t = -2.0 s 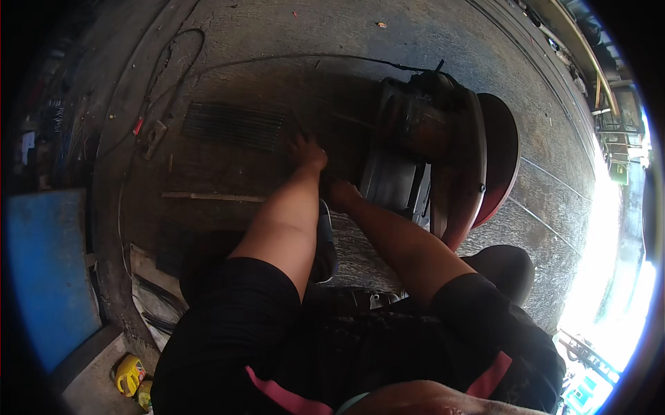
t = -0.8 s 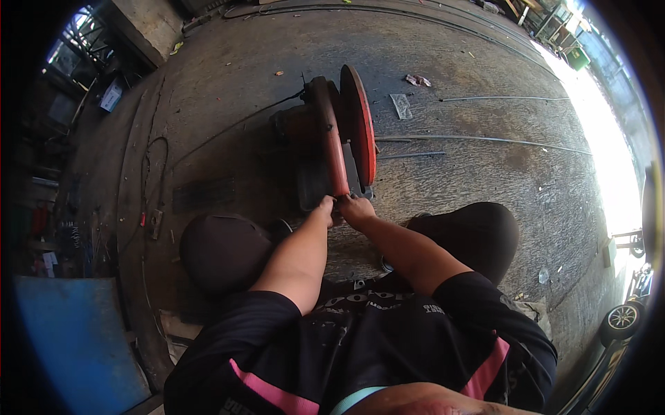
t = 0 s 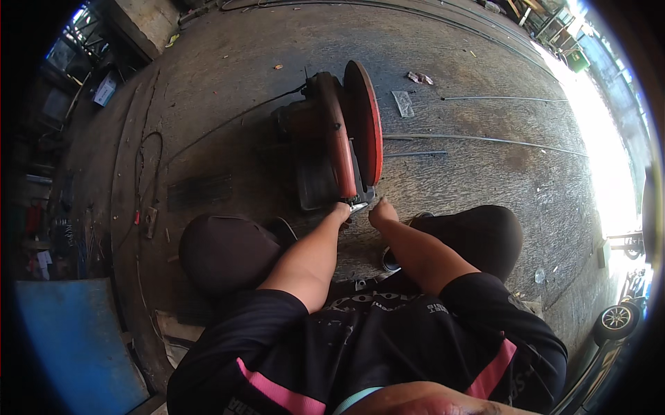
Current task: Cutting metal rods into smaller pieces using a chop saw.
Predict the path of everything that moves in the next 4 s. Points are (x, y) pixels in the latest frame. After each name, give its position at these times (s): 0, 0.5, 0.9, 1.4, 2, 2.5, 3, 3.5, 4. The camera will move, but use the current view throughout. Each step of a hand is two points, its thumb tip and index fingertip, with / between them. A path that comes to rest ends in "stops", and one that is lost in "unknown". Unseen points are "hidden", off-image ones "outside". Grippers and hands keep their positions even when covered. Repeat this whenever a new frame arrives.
left hand: (345, 203)/(348, 211) (340, 209)/(341, 212) (357, 212)/(343, 210) (346, 207)/(343, 216) (355, 213)/(343, 214) (346, 210)/(340, 208) (362, 204)/(348, 207) (344, 209)/(348, 215) (352, 211)/(346, 215)
right hand: (369, 209)/(374, 212) (345, 208)/(352, 216) (361, 211)/(366, 208) (344, 213)/(352, 213) (358, 226)/(362, 213) (339, 214)/(352, 215) (347, 216)/(352, 218) (343, 208)/(354, 214) (349, 213)/(350, 214)

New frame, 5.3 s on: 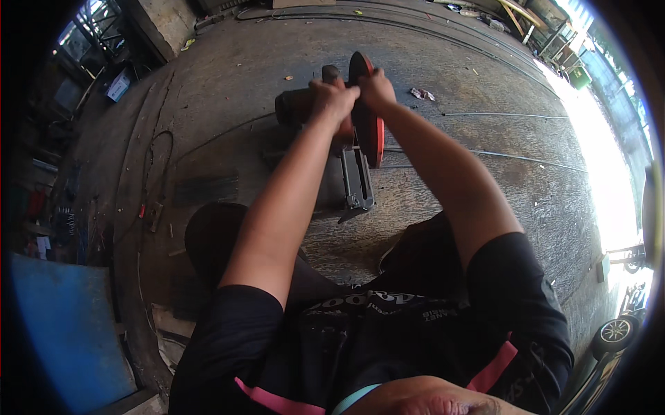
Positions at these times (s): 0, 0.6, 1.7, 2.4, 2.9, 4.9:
red chop saw: (339, 114) (339, 111) (342, 135) stops
left hand: (358, 91)/(316, 84) (351, 86)/(322, 74) (356, 156)/(349, 168) (358, 162)/(354, 169) (356, 163)/(352, 164) (349, 166)/(345, 168)
right hand: (357, 81)/(370, 75) (364, 80)/(375, 69) (367, 139)/(377, 118) (365, 128)/(380, 120) (362, 114)/(371, 112) (363, 115)/(372, 114)

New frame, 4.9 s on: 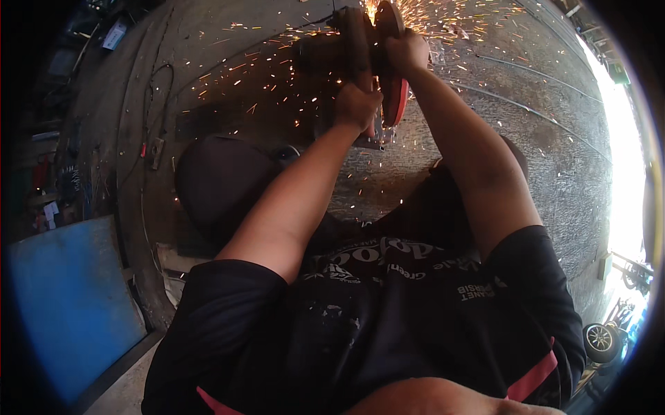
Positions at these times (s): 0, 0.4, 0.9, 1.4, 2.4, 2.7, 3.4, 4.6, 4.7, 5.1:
red chop saw: (361, 60) (362, 59) (362, 58) (359, 60) (360, 63) (360, 65) (366, 34) (356, 7) stops
left hand: (370, 92)/(364, 94) (377, 92)/(372, 95) (379, 93)/(372, 92) (378, 99)/(369, 99) (374, 103)/(368, 98) (370, 111)/(365, 105) outside/(370, 1) (355, 131)/(352, 135) (362, 140)/(360, 143) (337, 129)/(338, 133)
right hand: (389, 39)/(400, 39) (392, 39)/(404, 38) (391, 41)/(400, 42) (391, 43)/(401, 44) (391, 50)/(401, 50) (391, 59)/(400, 56) (402, 11)/(414, 2) (390, 154)/(396, 157) (387, 156)/(391, 159) (358, 166)/(344, 157)

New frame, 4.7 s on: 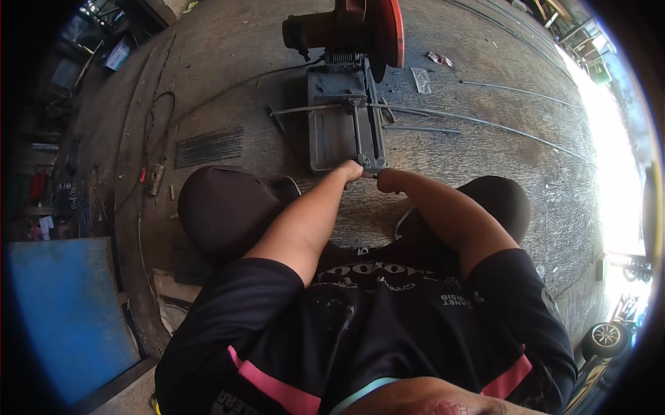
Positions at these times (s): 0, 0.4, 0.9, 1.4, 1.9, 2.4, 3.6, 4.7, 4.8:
left hand: (356, 170)/(354, 173) (331, 160)/(332, 165) (345, 152)/(337, 163) (366, 163)/(345, 169) (354, 168)/(333, 157) (345, 174)/(331, 155) (351, 175)/(335, 159) (337, 174)/(327, 154) (343, 171)/(330, 154)
right hand: (380, 184)/(384, 187) (353, 194)/(339, 186) (369, 200)/(356, 197) (389, 197)/(394, 201) (386, 195)/(390, 195) (385, 189)/(384, 189) (392, 191)/(387, 193) (387, 180)/(389, 181) (390, 179)/(392, 180)

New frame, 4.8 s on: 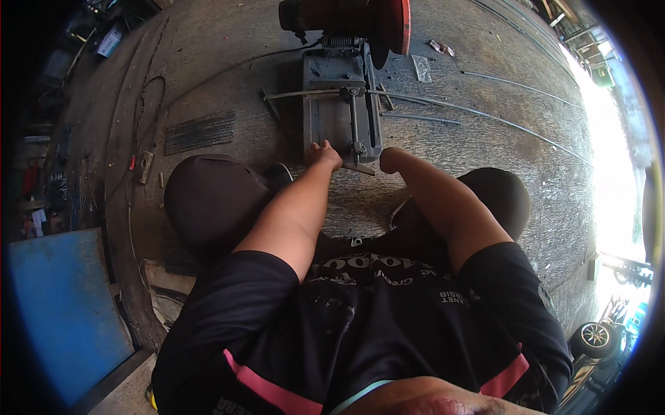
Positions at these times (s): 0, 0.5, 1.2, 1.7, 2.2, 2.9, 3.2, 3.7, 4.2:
short metal rod: (319, 91) (319, 91) (319, 91) (319, 91) (319, 91) (319, 91) (319, 91) (318, 98) (307, 101)
left hand: (338, 158)/(324, 141) (356, 154)/(331, 148) (344, 162)/(333, 147) (339, 155)/(326, 146) (334, 162)/(329, 146) (329, 152)/(315, 144) (316, 135)/(304, 136) (298, 102)/(302, 109) (276, 108)/(282, 105)
right hand: (386, 168)/(388, 169) (383, 168)/(381, 170) (386, 167)/(388, 168) (365, 181)/(351, 176) (384, 169)/(386, 169) (360, 165)/(353, 167) (338, 146)/(336, 146) (315, 101)/(312, 105) (304, 98)/(308, 108)

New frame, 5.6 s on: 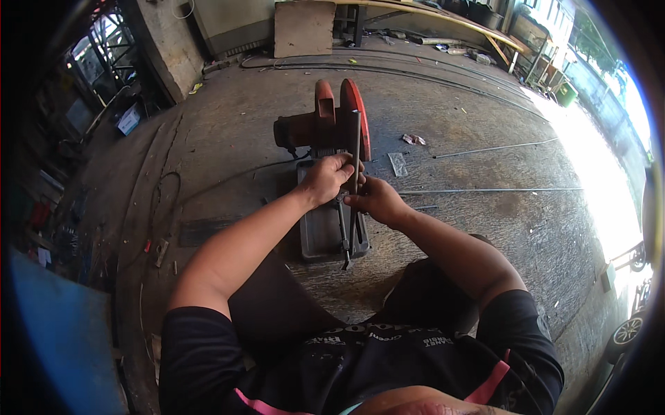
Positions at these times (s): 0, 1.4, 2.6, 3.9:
short metal rod: (355, 176) (422, 159) (393, 219) (388, 217)
left hand: (354, 166)/(361, 169) (399, 123)/(395, 120) (326, 108)/(321, 105) (324, 106)/(325, 109)
right hand: (348, 199)/(351, 192) (425, 154)/(414, 157) (378, 205)/(376, 213) (368, 208)/(373, 211)

